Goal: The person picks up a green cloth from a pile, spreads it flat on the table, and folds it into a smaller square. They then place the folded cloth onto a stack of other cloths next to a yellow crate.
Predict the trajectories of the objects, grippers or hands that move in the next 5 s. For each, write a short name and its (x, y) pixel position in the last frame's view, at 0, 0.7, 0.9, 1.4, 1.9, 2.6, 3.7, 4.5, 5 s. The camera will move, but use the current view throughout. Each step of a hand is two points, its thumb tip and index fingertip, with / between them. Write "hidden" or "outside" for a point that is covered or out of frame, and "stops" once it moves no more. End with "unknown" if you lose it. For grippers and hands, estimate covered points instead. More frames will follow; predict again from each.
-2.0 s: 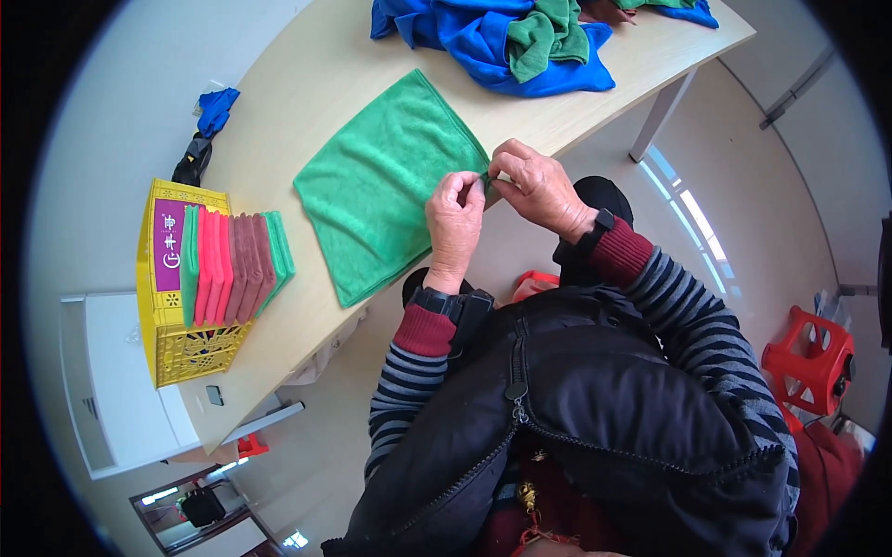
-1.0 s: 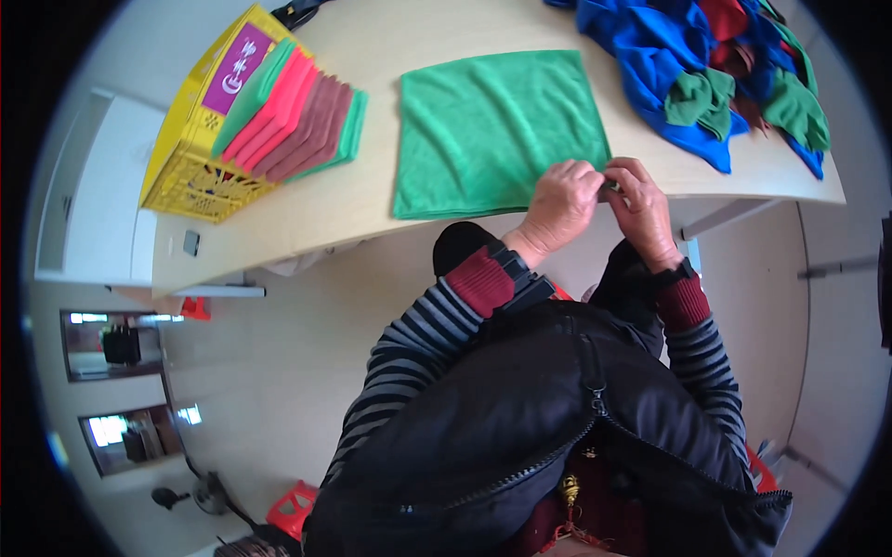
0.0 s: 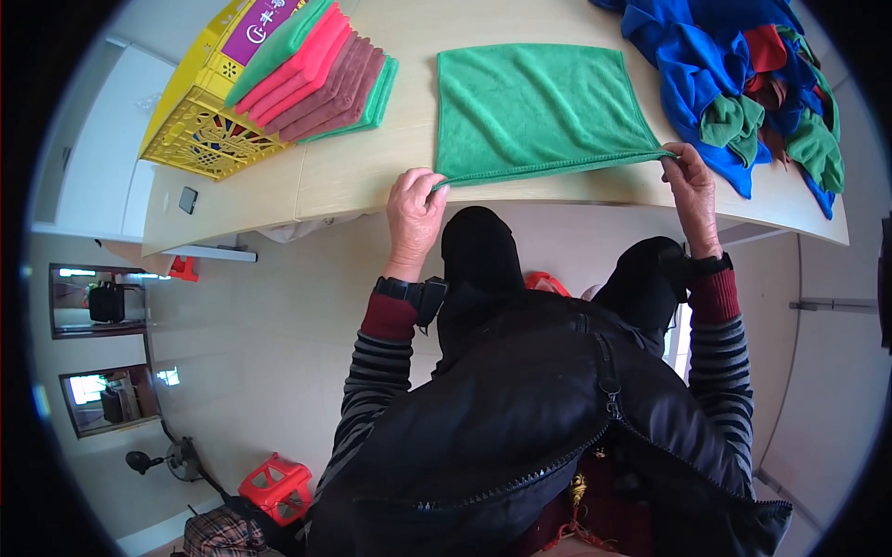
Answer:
green cloth: (541, 111) (604, 61) (600, 72) outside (546, 111) (542, 118) stops
left hand: (443, 189)/(438, 175) outside outside outside (419, 181)/(426, 173) (478, 137)/(463, 105) (475, 137)/(460, 103) (500, 73)/(482, 51) (531, 66)/(521, 44)
right hand: (663, 158)/(661, 150) (806, 41)/(795, 34) (799, 33)/(787, 28) (729, 9)/(724, 4) (653, 190)/(655, 182) (552, 151)/(571, 113) (594, 98)/(615, 78) (589, 70)/(609, 52) (524, 72)/(533, 48)

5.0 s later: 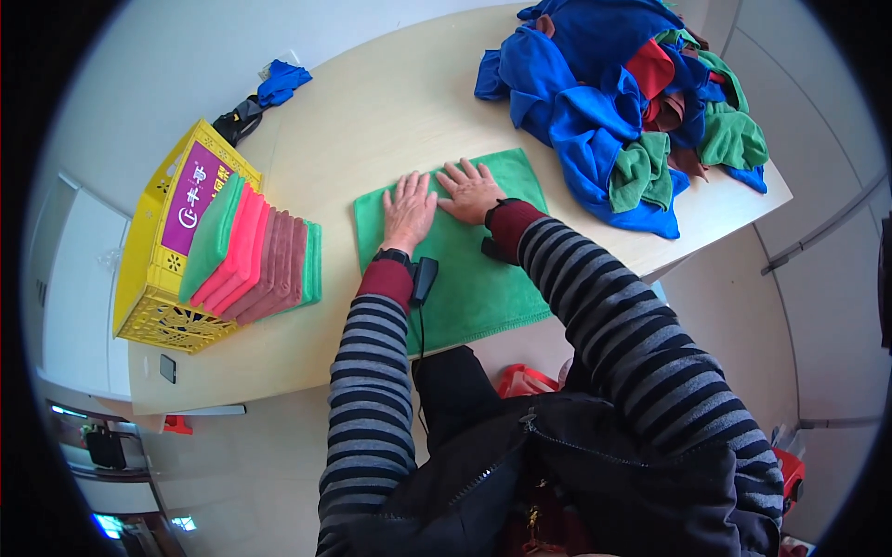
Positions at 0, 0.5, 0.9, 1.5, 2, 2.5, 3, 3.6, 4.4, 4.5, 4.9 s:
left hand: (441, 192)/(427, 171) (397, 197)/(375, 182) (390, 201)/(364, 184) (425, 190)/(407, 173) (405, 241)/(384, 219) unknown
right hand: (435, 202)/(438, 171) (492, 173)/(503, 146) (497, 174)/(509, 146) (470, 187)/(476, 157) (465, 247)/(470, 206) (482, 266)/(492, 226) (526, 253)/(539, 217) (506, 270)/(509, 236) (489, 270)/(495, 232) unknown

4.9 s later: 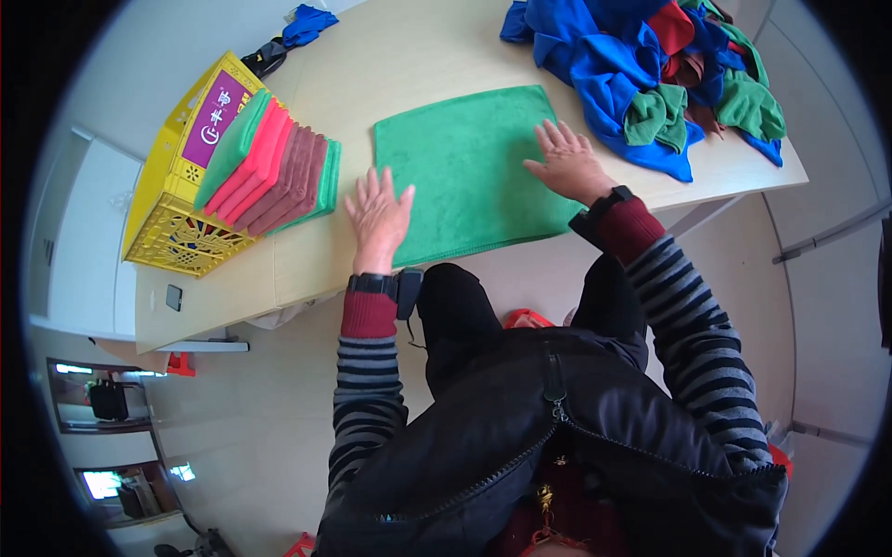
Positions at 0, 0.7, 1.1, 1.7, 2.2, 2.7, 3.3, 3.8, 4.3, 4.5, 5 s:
left hand: (415, 190)/(388, 169) (415, 155)/(394, 134) (450, 126)/(436, 107) (395, 137)/(374, 125) (445, 199)/(426, 172) unknown
right hand: (525, 171)/(537, 137) (496, 131)/(506, 100) (466, 127)/(471, 101) (535, 115)/(549, 92) (477, 200)/(484, 161) (563, 187)/(569, 155) (526, 240)/(517, 192) (582, 230)/(558, 204) (552, 135)/(555, 140) (540, 128)/(546, 136) (565, 160)/(573, 150)

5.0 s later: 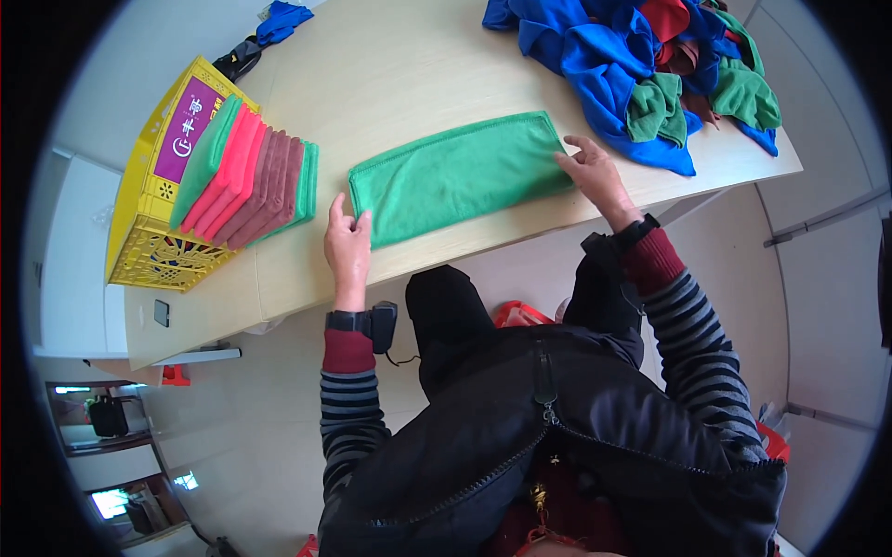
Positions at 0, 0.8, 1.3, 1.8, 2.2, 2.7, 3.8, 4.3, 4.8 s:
left hand: (367, 214)/(345, 196) (367, 222)/(350, 204) (461, 209)/(451, 179) unknown
right hand: (555, 155)/(563, 144) (570, 178)/(577, 154) (443, 209)/(447, 171) (517, 183)/(529, 146) (512, 171)/(521, 134) (509, 160)/(517, 126) (515, 170)/(524, 136) (523, 159)/(534, 126) (442, 198)/(440, 161)

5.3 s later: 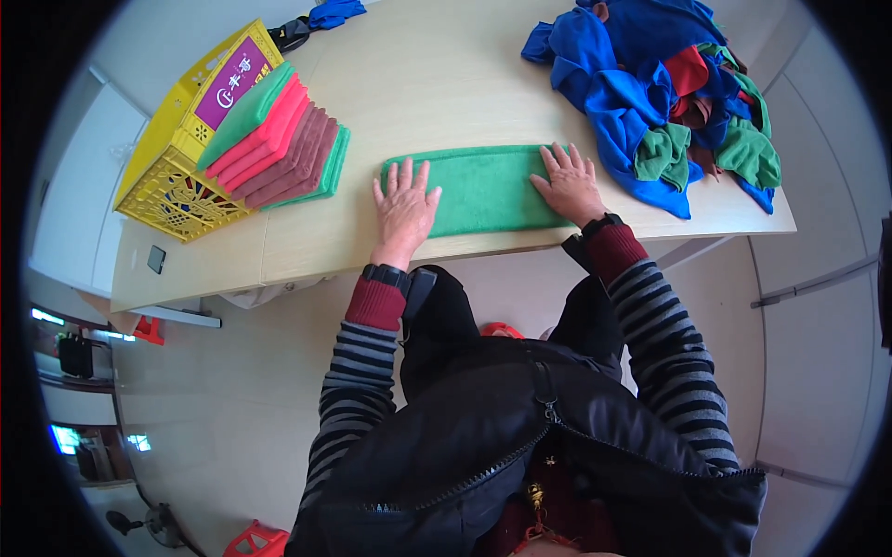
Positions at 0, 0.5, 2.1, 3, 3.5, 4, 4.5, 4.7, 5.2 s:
green cloth: (482, 189) (478, 181) (482, 183) (468, 189) (468, 189) (468, 189) (474, 191) (459, 192) (500, 180)
left hand: (441, 191)/(428, 163) (433, 207)/(435, 176) (460, 234)/(436, 205) unknown
right hand: (534, 176)/(545, 148) (535, 206)/(544, 173) (566, 218)/(555, 184) (517, 205)/(523, 173) (514, 184)/(525, 154) (494, 204)/(503, 169) (471, 244)/(483, 200) (459, 251)/(470, 204) (460, 272)/(469, 224)

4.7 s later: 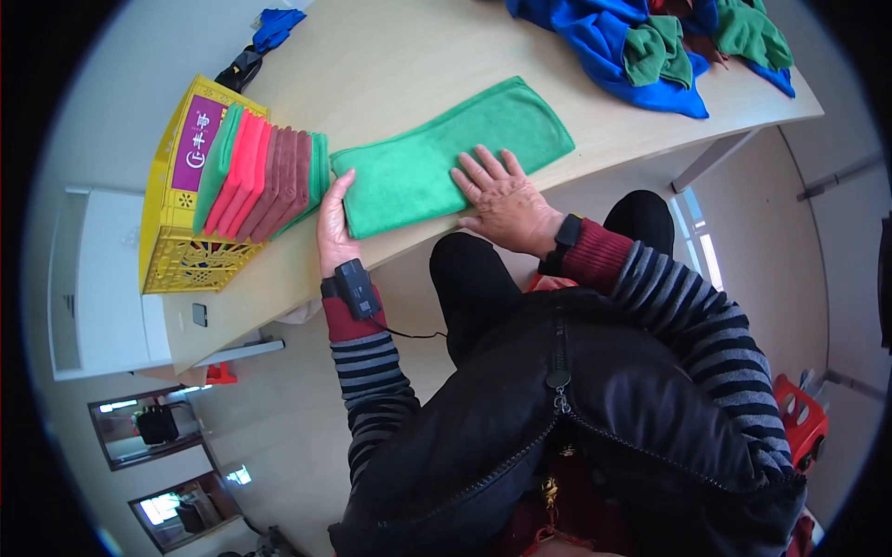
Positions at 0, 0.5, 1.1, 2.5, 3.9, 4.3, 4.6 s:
green cloth: (446, 159) (488, 131) (479, 141) stops
left hand: (355, 169)/(363, 164) (462, 87)/(458, 95) (480, 92)/(472, 107) (426, 110)/(427, 100) (472, 192)/(472, 178) (468, 203)/(470, 197) (455, 177)/(448, 153)
right hand: (463, 220)/(458, 169) (469, 241)/(462, 190) (479, 241)/(470, 196) (470, 147)/(475, 109) unknown

